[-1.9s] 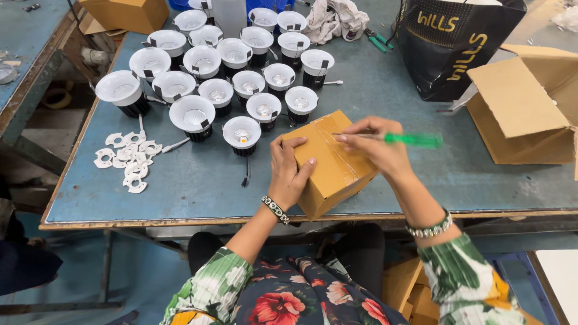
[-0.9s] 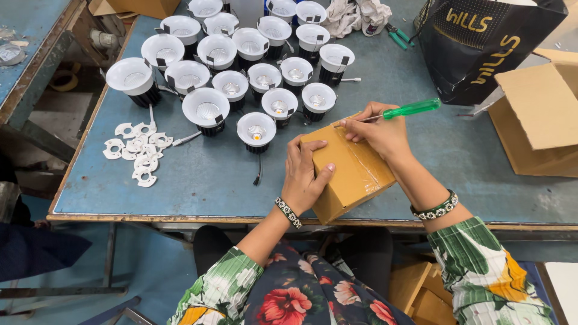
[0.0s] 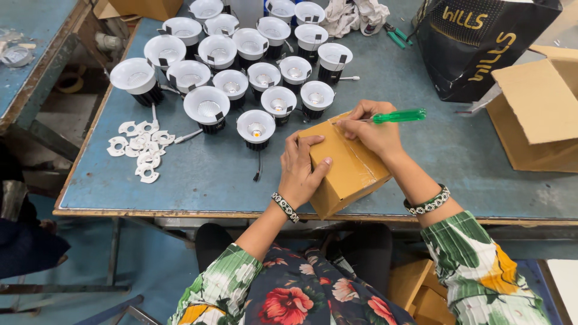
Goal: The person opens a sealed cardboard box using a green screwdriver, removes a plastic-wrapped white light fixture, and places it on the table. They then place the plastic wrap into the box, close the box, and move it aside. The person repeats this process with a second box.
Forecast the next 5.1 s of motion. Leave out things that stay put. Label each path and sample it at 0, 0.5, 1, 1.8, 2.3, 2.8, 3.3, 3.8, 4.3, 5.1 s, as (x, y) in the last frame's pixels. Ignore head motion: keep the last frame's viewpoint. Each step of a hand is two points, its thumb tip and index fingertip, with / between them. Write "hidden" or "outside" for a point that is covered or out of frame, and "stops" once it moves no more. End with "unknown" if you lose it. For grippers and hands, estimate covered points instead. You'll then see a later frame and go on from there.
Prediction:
small brown cardboard box: (343, 165) (343, 163) (347, 164) (347, 163) (348, 169) (346, 167) (351, 169) (341, 166) (342, 167) (347, 179)
green screwdriver: (379, 118) (383, 118) (387, 115) (438, 160) (410, 134) (420, 144) (413, 136) (410, 136) (432, 162) (445, 213)
left hand: (329, 162)/(319, 138) (329, 161)/(319, 137) (330, 162)/(319, 137) (328, 161)/(319, 136) (372, 182)/(367, 166) (366, 163)/(359, 163) (343, 163)/(338, 160) (317, 211)/(314, 196) (343, 160)/(362, 128) (371, 169)/(377, 131)
right hand: (340, 121)/(350, 125) (344, 123)/(351, 126) (344, 124)/(354, 126) (391, 182)/(402, 186) (367, 120)/(375, 124) (380, 118)/(387, 120) (372, 122)/(378, 123) (370, 113)/(373, 121) (393, 141)/(393, 132) (406, 188)/(405, 183)

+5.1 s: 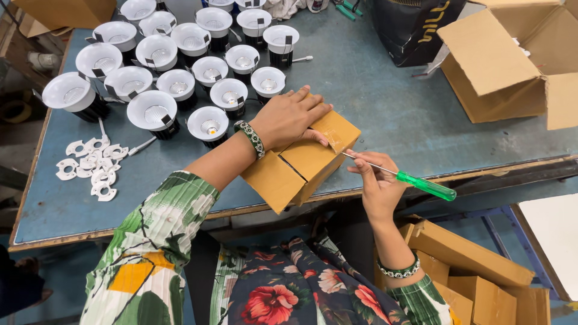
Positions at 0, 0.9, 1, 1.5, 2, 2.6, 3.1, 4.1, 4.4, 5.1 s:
small brown cardboard box: (305, 159) (303, 158) (300, 147) (299, 147) (300, 150) (302, 148) (284, 155) (312, 142) stops
green screwdriver: (399, 176) (376, 186) (369, 171) (376, 159) (404, 139) (378, 138) (362, 237) (413, 168) (410, 162) (407, 176)
left hand: (326, 145)/(327, 105) (323, 138)/(323, 101) (322, 128)/(317, 95) (322, 127)/(317, 95) (323, 126)/(315, 97) (333, 100)/(310, 100) (300, 120)/(335, 110) (346, 148)/(327, 156) stops
right hand: (360, 158)/(359, 153) (346, 153)/(341, 154) (345, 144)/(340, 143) (345, 139)/(342, 139) (380, 106)/(368, 97) (360, 111)/(345, 105) (344, 204)/(325, 183) (376, 158)/(363, 161) (372, 157)/(362, 160) (370, 163)/(362, 165)

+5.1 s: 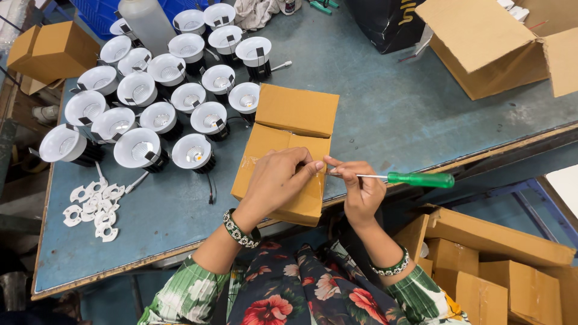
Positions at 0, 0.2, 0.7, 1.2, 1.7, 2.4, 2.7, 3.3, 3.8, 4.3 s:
small brown cardboard box: (287, 156) (288, 156) (285, 158) (286, 156) (279, 159) (285, 168) (282, 164) (275, 162) (280, 164) (289, 158)
green screwdriver: (389, 178) (386, 198) (389, 184) (371, 201) (362, 200) (315, 204) (302, 199) (309, 198) (332, 192) (334, 197)
white light fixture: hidden hidden hidden hidden hidden hidden hidden (262, 163) (272, 163) (280, 161)
clear plastic bag: hidden hidden hidden hidden hidden hidden hidden (267, 158) (273, 160) (280, 157)
left hand: (322, 163)/(307, 170) (321, 164)/(308, 171) (319, 162)/(306, 168) (322, 161)/(306, 169) (305, 220)/(301, 220) (278, 191)/(252, 157) (276, 190)/(246, 150) (201, 133)/(213, 116) (224, 171)/(231, 160) (240, 177)/(245, 170)
right hand: (348, 170)/(343, 172) (344, 180)/(342, 178) (351, 171)/(345, 171) (331, 180)/(331, 180) (344, 165)/(336, 155) (298, 176)/(291, 169) (291, 179)/(282, 167) (294, 173)/(293, 167) (336, 160)/(340, 150) (325, 182)/(332, 172)

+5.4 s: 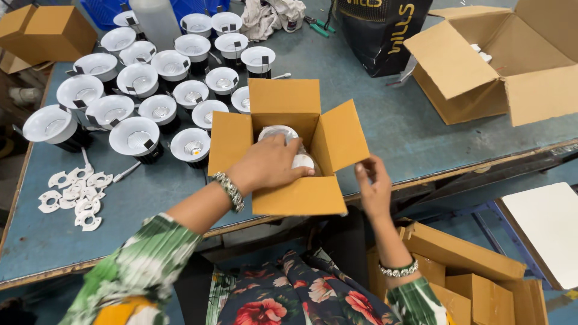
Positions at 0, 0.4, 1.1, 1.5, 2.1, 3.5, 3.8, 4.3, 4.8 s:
small brown cardboard box: (287, 152) (296, 149) (278, 150) (283, 155) (287, 142) (263, 144) (264, 139) (252, 154) (261, 151)
white light fixture: (289, 152) (292, 155) (277, 158) (285, 158) (270, 155) (274, 142) (267, 140) (257, 153) (253, 154)
clear plastic bag: (293, 151) (296, 151) (289, 159) (285, 141) (284, 133) (278, 118) (268, 118) (267, 129) (258, 144)
left hand: (311, 174)/(297, 140) (316, 161)/(306, 131) (276, 133)/(282, 128) (282, 114)/(282, 109) (281, 88)/(283, 82) (266, 125)/(271, 123) (261, 120)/(261, 116) (266, 149)/(258, 123) (267, 197)/(224, 143)
right hand: (356, 169)/(362, 155) (308, 206)/(327, 166) (299, 201)/(328, 156) (303, 192)/(311, 167) (308, 195)/(314, 175) (303, 165)/(298, 161) (302, 168)/(298, 166) (320, 189)/(311, 174) (265, 164)/(234, 131)

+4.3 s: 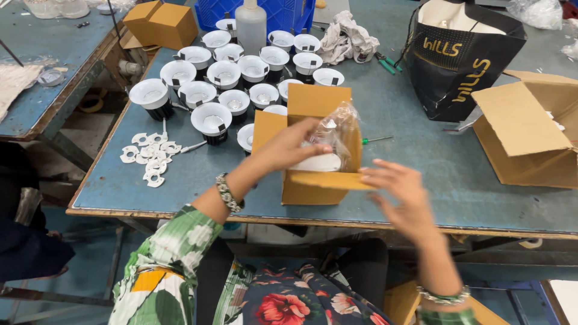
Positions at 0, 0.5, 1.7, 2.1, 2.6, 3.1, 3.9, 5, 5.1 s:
small brown cardboard box: (314, 153) (319, 154) (334, 158) (330, 147) (342, 150) (350, 150) (322, 168) (318, 162) (337, 158)
white light fixture: (319, 153) (316, 153) (339, 143) (344, 135) (356, 124) (349, 137) (287, 147) (235, 177) (231, 173)
clear plastic bag: (332, 135) (322, 145) (352, 130) (356, 114) (366, 102) (355, 120) (276, 128) (214, 178) (215, 171)
left hand: (329, 151)/(324, 129) (317, 196)/(293, 139) (310, 179)/(334, 174) (318, 184)/(331, 181) (306, 174)/(313, 175) (331, 160)/(313, 106) (264, 121)/(275, 121) (176, 169)/(179, 159) (165, 176)/(148, 161)
right hand: (371, 196)/(366, 180) (324, 164)/(305, 130) (358, 95)/(372, 92) (390, 56)/(396, 56) (410, 21)/(407, 34) (375, 52)/(374, 65) (332, 186)/(368, 143) (342, 207)/(373, 179) (369, 205)/(402, 185)

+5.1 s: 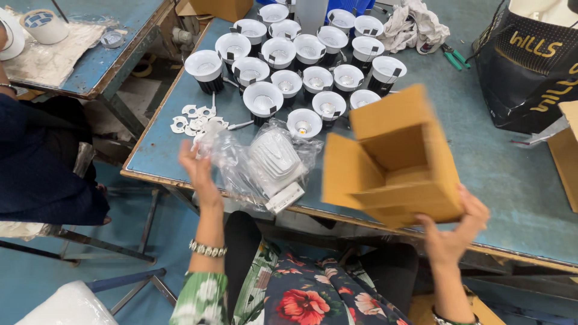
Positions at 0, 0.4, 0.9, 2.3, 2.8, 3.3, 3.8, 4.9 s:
small brown cardboard box: (402, 167) (440, 150) (447, 150) stops
white light fixture: (277, 165) (277, 165) (274, 162) (298, 195) (322, 219) (341, 231) (390, 231) (491, 242)
clear plastic bag: (257, 162) (257, 162) (256, 163) (299, 191) (326, 213) (332, 214) (355, 186) (294, 169)
left hand: (209, 156)/(194, 140) (289, 181)/(237, 123) (283, 176)/(255, 137) (278, 198)/(264, 153) (315, 245)/(303, 190) (337, 262)/(336, 202) (315, 205)/(301, 167) (267, 169)/(266, 166)
right hand: (416, 215)/(459, 200) (416, 208)/(445, 201) (371, 246)/(388, 234) (324, 249)/(332, 244) (375, 211)/(370, 192) (380, 177)/(365, 197) (485, 238)/(438, 232) (504, 257)/(506, 265)

